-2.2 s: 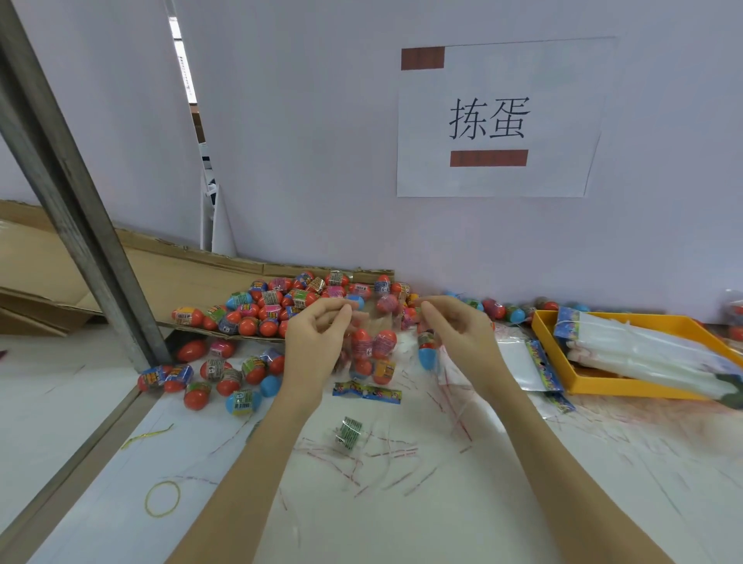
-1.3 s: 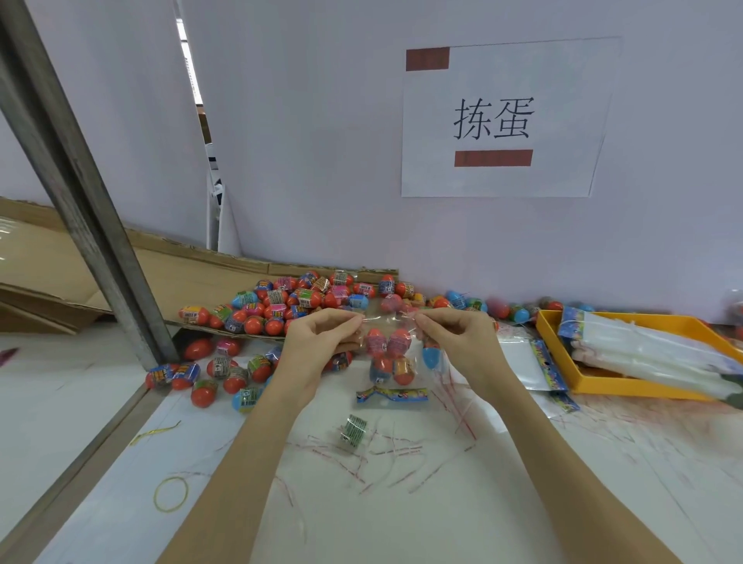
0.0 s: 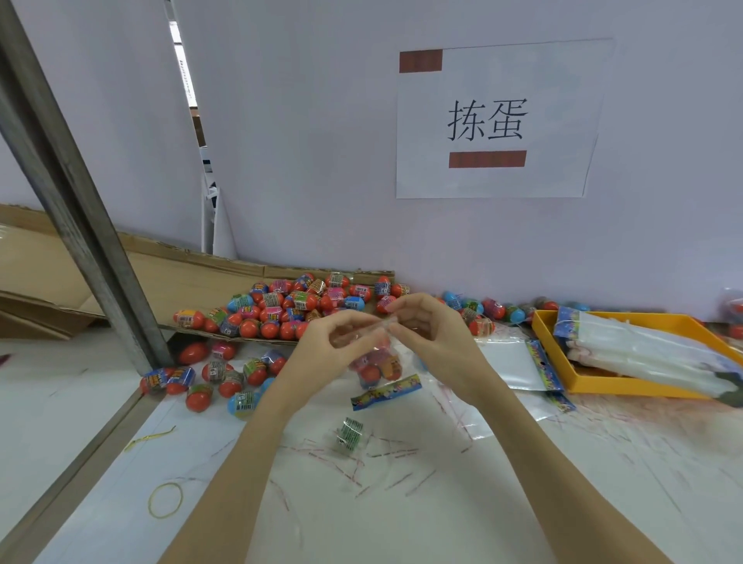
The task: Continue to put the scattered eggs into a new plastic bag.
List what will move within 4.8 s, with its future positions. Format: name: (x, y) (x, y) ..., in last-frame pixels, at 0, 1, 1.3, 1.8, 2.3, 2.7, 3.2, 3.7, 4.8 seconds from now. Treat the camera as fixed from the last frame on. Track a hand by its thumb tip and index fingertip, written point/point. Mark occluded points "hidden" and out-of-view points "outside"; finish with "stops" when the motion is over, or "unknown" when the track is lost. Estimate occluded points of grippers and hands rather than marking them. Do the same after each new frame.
clear plastic bag filled with toy eggs: (378, 365) (386, 342) (381, 340) (382, 338) (379, 330) (375, 332) (368, 322) (377, 334) (369, 334)
left hand: (377, 333)/(382, 323) (372, 317)/(372, 329) (359, 313)/(361, 317) (348, 308)/(357, 313) (363, 307)/(364, 315) (342, 297)/(352, 319) (340, 294)/(354, 314) (342, 296)/(350, 305) (331, 295)/(342, 313)
right hand: (391, 327)/(390, 311) (413, 306)/(406, 322) (415, 304)/(411, 330) (421, 305)/(412, 310) (412, 296)/(391, 313) (421, 299)/(397, 308) (392, 308)/(384, 311) (403, 301)/(379, 311) (390, 353)/(377, 342)

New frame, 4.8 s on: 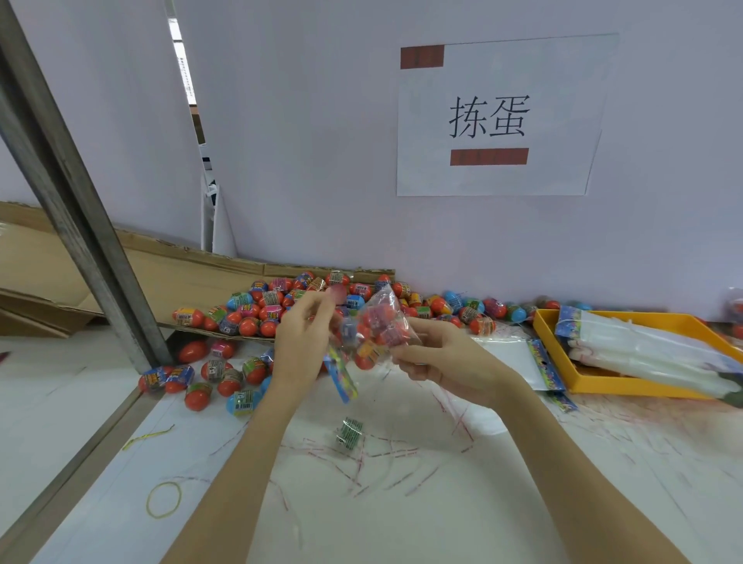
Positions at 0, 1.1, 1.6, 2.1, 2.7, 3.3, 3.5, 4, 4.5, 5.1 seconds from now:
clear plastic bag filled with toy eggs: (369, 333) (378, 364) (369, 345) (365, 330) (365, 332) (364, 329) (358, 326) (382, 320) (379, 345) (362, 327)
left hand: (331, 294)/(342, 311) (366, 312)/(370, 318) (353, 297)/(357, 309) (340, 301)/(344, 315) (335, 295)/(340, 314) (332, 291)/(340, 302) (324, 289)/(331, 300) (344, 289)/(364, 298) (361, 314)/(362, 316) (329, 292)/(332, 311)
right hand: (390, 352)/(377, 341) (386, 325)/(377, 334) (391, 322)/(381, 334) (390, 321)/(379, 324) (376, 336)/(371, 329) (384, 317)/(366, 331) (375, 357)/(371, 342) (424, 290)/(388, 314) (396, 317)/(382, 314) (389, 324)/(378, 326)

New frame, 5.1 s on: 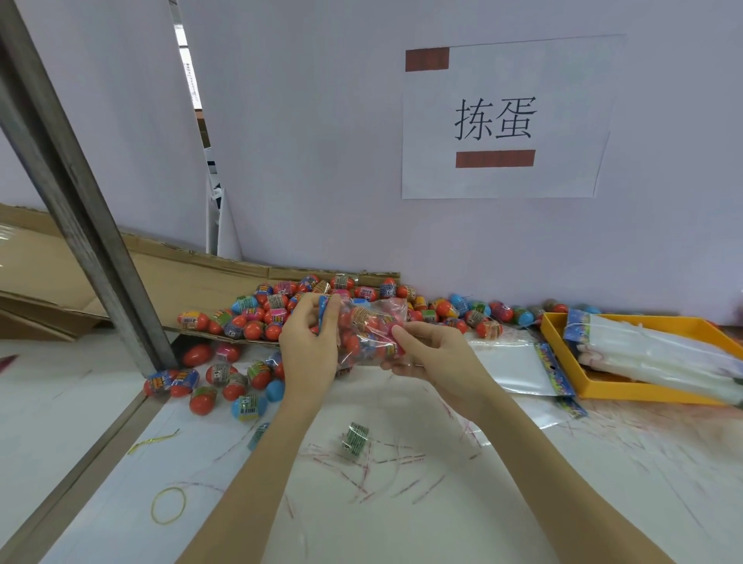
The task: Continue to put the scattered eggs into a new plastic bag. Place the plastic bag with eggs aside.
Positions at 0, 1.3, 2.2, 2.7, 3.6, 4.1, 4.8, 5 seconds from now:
clear plastic bag filled with toy eggs: (367, 331) (373, 344) (370, 332) (352, 342) (300, 370) stops
new clear plastic bag with blue header: hidden (513, 368) (513, 368) (474, 365) (422, 328) (386, 333) (395, 360) (390, 367)
left hand: (334, 296)/(337, 315) (347, 300)/(355, 307) (324, 293)/(342, 314) (351, 302)/(370, 331) (394, 332)/(391, 301) (378, 319)/(377, 324) (377, 322)/(384, 332) (380, 324)/(377, 328)
right hand: (394, 328)/(384, 330) (401, 311)/(380, 347) (391, 338)/(385, 353) (456, 327)/(450, 326) (441, 311)/(437, 307) (409, 322)/(399, 322) (432, 309)/(427, 294) (420, 319)/(420, 308)

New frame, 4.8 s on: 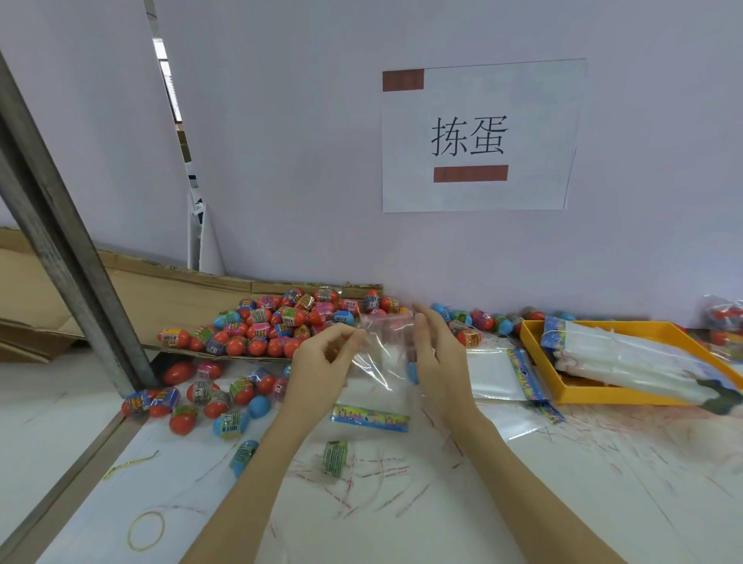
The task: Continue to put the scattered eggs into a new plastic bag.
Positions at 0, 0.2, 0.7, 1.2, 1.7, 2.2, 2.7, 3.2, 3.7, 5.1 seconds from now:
new clear plastic bag with blue header: (377, 372) (372, 379) (366, 378) (356, 338) (358, 340) (360, 336) (360, 328) (341, 336) (353, 357) (354, 396)
red toy egg with green wrapper: hidden hidden hidden hidden hidden hidden hidden hidden (407, 358) (377, 335)
left hand: (360, 335)/(367, 344) (363, 337)/(361, 340) (366, 356)/(377, 337) (365, 346)/(347, 325) (363, 346)/(360, 341) (365, 353)/(344, 301) (343, 346)/(338, 345) (344, 324)/(337, 343) (356, 340)/(341, 337) (379, 352)/(368, 330)
right hand: (413, 321)/(409, 306) (402, 331)/(402, 320) (380, 343)/(387, 333) (398, 329)/(398, 331) (389, 336)/(370, 339) (388, 338)/(375, 328) (408, 318)/(391, 319) (403, 344)/(408, 345) (395, 356)/(402, 342) (382, 337)/(379, 318)

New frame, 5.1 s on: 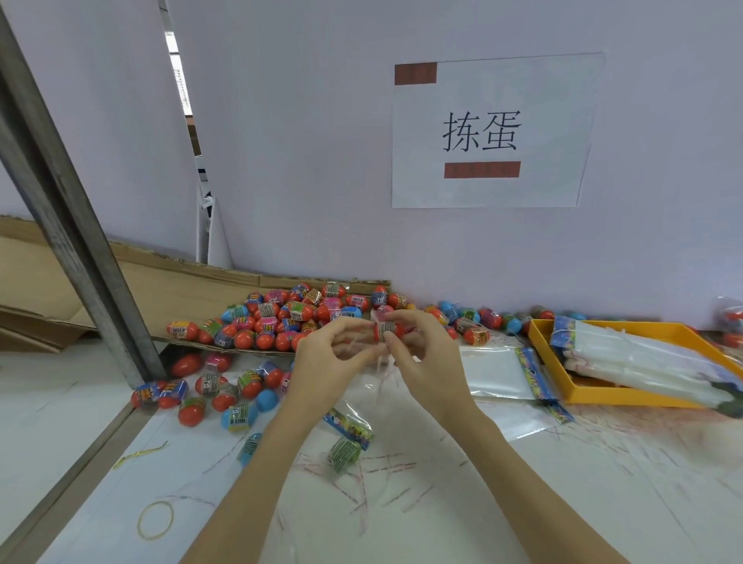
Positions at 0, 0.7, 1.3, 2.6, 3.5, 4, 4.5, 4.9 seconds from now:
new clear plastic bag with blue header: (362, 392) (351, 387) (355, 365) (381, 302) (353, 308) (347, 320) (323, 309) (351, 313)
red toy egg with green wrapper: (384, 331) (375, 342) (377, 338) (394, 321) (354, 324) (344, 337) hidden hidden
left hand: (387, 348)/(376, 325) (360, 331)/(364, 324) (344, 303)/(360, 320) (388, 342)/(380, 340) (377, 322)/(388, 328) (367, 315)/(388, 325) (316, 306)/(320, 312) (342, 310)/(350, 320)
right hand: (390, 333)/(387, 314) (376, 344)/(383, 328) (382, 337)/(387, 327) (404, 318)/(403, 313) (381, 330)/(372, 320) (373, 335)/(362, 319) (439, 328)/(421, 318) (420, 354)/(420, 343)

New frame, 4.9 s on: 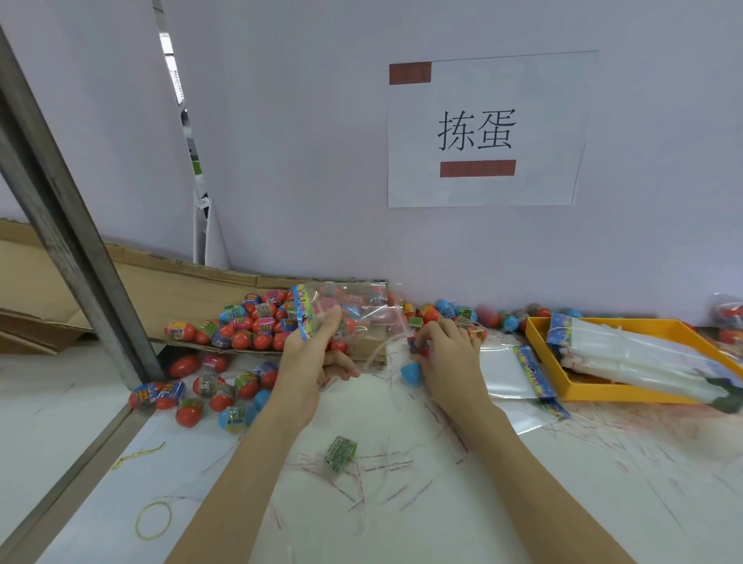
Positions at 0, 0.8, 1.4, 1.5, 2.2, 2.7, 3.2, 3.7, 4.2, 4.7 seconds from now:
new clear plastic bag with blue header: (348, 313) (353, 311) (349, 317) (350, 316) (352, 326) (348, 335) (340, 328) (327, 312) (333, 316) (349, 318)
red toy egg with green wrapper: hidden hidden hidden hidden hidden hidden hidden (316, 341) (323, 343) (336, 342)
red toy egg with blue wrapper: (418, 343) (407, 308) (391, 314) (389, 313) (371, 329) (336, 331) (328, 325) (322, 323) (329, 324) (341, 318)
left hand: (339, 310)/(347, 319) (345, 315)/(353, 311) (348, 318)/(357, 314) (349, 317)/(356, 315) (356, 323)/(351, 324) (369, 325)/(366, 325) (346, 322)/(342, 321) (320, 305)/(315, 313) (327, 307)/(324, 307) (332, 313)/(344, 307)
right hand: (418, 352)/(418, 342) (417, 310)/(417, 301) (404, 316)/(401, 302) (406, 314)/(403, 302) (385, 327)/(383, 314) (384, 336)/(369, 313) (393, 328)/(388, 315) (405, 327)/(397, 313) (424, 334)/(423, 336) (469, 322)/(459, 307)

